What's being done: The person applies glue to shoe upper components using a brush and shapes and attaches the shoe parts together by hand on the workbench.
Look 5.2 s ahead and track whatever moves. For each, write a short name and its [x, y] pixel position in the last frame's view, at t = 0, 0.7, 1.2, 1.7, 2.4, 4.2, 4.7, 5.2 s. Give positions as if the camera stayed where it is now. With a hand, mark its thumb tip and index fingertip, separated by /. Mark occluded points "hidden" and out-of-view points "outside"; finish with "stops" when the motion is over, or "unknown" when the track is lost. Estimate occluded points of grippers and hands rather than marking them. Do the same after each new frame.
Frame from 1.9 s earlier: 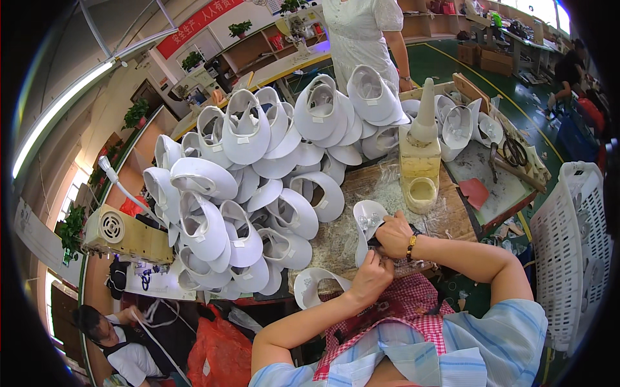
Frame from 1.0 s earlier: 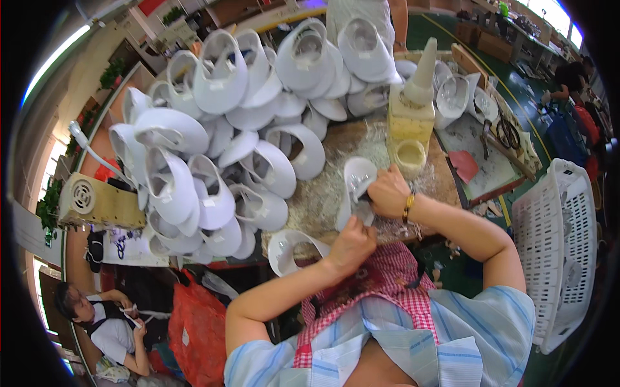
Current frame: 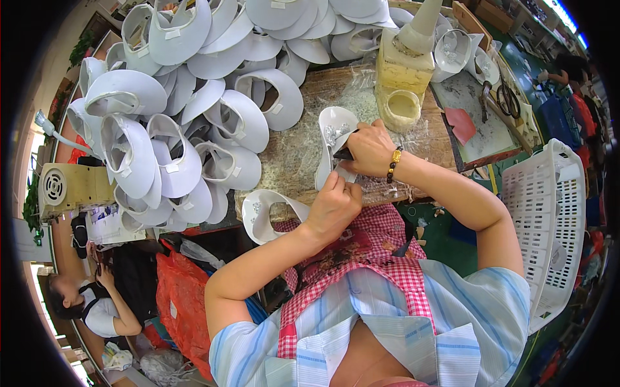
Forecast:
black glue brush: [343, 153] [383, 158] [418, 99] [426, 96] [440, 104] [444, 126] [375, 173] [431, 87]
white shoe upper with bow: [335, 143] [341, 142] [342, 138] [342, 139] [344, 141] [396, 133] [323, 147] [299, 101]
left hand: [345, 197]/[346, 196] [345, 198]/[347, 194] [339, 195]/[347, 185] [341, 194]/[349, 186] [335, 192]/[344, 181] [368, 133]/[377, 115] [322, 130]/[312, 119] [284, 111]/[271, 89]
right hand: [353, 161]/[357, 154] [378, 172]/[379, 161] [416, 91]/[421, 89] [423, 86]/[425, 87] [439, 82]/[439, 92] [448, 104]/[438, 109] [378, 191]/[366, 158] [414, 89]/[418, 82]

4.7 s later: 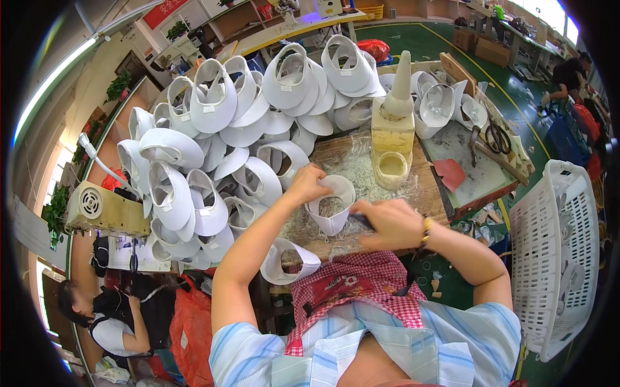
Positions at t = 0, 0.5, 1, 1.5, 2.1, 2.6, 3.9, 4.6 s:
black glue brush: [364, 220] [404, 143] [411, 164] [362, 201] [411, 150] [397, 176] [337, 148] [374, 161]
white shoe upper with bow: [330, 204] [307, 165] [337, 195] [345, 198] [311, 184] [320, 206] [330, 208] [329, 207]
left hand: [329, 189]/[321, 181] [294, 173]/[285, 155] [317, 202]/[322, 180] [326, 203]/[331, 181] [291, 198]/[293, 184] [307, 237]/[313, 227] [320, 244]/[327, 233] [318, 241]/[325, 232]
right hand: [367, 234]/[357, 208] [389, 148]/[395, 141] [403, 162]/[408, 160] [355, 202]/[359, 198] [400, 141]/[405, 144] [396, 160]/[398, 172] [329, 144]/[349, 145] [364, 168]/[363, 164]

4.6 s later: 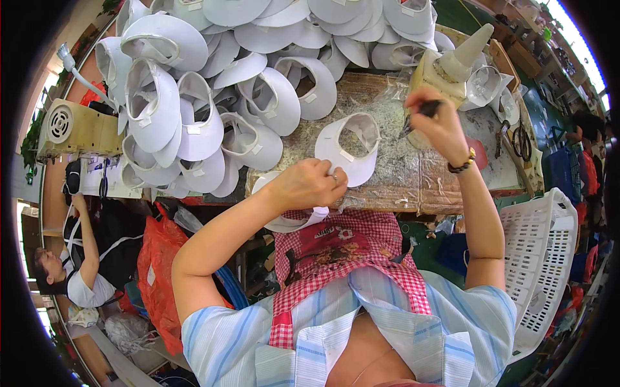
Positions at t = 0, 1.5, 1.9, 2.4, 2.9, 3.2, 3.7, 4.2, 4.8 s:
black glue brush: [420, 116] [435, 173] [414, 170] [419, 161] [446, 180] [489, 146] [475, 161] [452, 184] [449, 123]
white shoe upper with bow: [348, 149] hidden hidden [124, 18] stops
white shoe upper with bow: [289, 207] [289, 207] [287, 182] outside outside outside stops
white shoe upper with bow: [483, 86] [483, 86] [483, 86] [483, 86] [483, 86] [483, 86] [493, 84] [432, 138] [329, 139]
left hand: [326, 187]/[338, 178] [225, 179]/[218, 148] [253, 202]/[268, 193] outside outside/[160, 2] [235, 17]/outside [349, 161]/[357, 141] [414, 170]/[409, 106] [305, 140]/[316, 140]
right hand: [407, 119]/[406, 115] [415, 173]/[422, 170] [387, 178]/[400, 175] [394, 170]/[402, 168] [434, 188]/[440, 185] [479, 147]/[481, 140] [494, 83]/[499, 84] [454, 155]/[440, 145] [436, 122]/[433, 117]

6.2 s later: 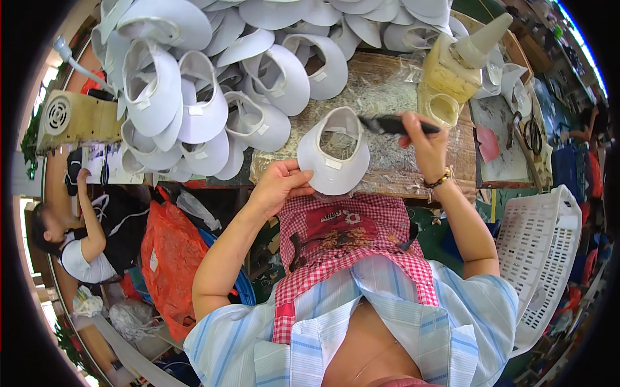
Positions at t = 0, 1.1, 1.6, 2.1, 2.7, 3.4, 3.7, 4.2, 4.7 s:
black glue brush: [395, 125] [473, 128] [341, 144] [372, 170] [405, 151] [373, 164] [471, 109] [488, 139] [490, 64]
white shoe upper with bow: [334, 152] [339, 162] [334, 165] [337, 162] [372, 121] [326, 150] [286, 15] outside outside
left hand: [310, 171]/[317, 166] [321, 204]/[329, 183] [317, 205]/[323, 190] [316, 201]/[322, 188] [348, 161]/[359, 153] [299, 183]/[307, 173] [217, 101]/[207, 89] outside outside
right hand: [407, 119]/[399, 123] [477, 110]/[472, 127] [337, 148]/[340, 142] [383, 169]/[377, 164] [405, 149]/[403, 144] [376, 165]/[366, 159] [507, 109]/[483, 105] [509, 134]/[498, 124] [485, 73]/[493, 59]

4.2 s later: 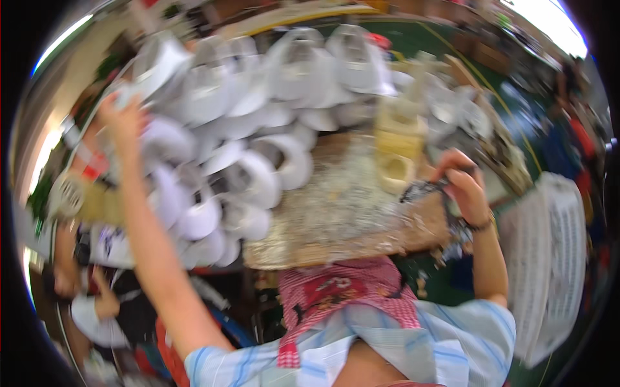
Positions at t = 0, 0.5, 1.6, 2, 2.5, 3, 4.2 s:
black glue brush: [436, 184] [438, 102] [484, 180] [431, 188] [363, 196] [364, 200] [371, 194]
white shoe upper with bow: [441, 108] [431, 107] [375, 176] [307, 185] [329, 210] [349, 227] [325, 204]
white shoe upper: hidden hidden [450, 124] [458, 140] [450, 143] stops
left hand: [133, 95]/[118, 95] [137, 106]/[132, 101] [384, 194]/[379, 163] [315, 209]/[313, 173] [343, 235]/[302, 180] [329, 225]/[311, 184] [312, 201]/[316, 181]
right hand: [454, 170]/[443, 166] [435, 113]/[440, 95] [472, 156]/[473, 157] [467, 146]/[477, 136] [364, 207]/[377, 204] [365, 208]/[380, 204] [374, 192]/[372, 188]

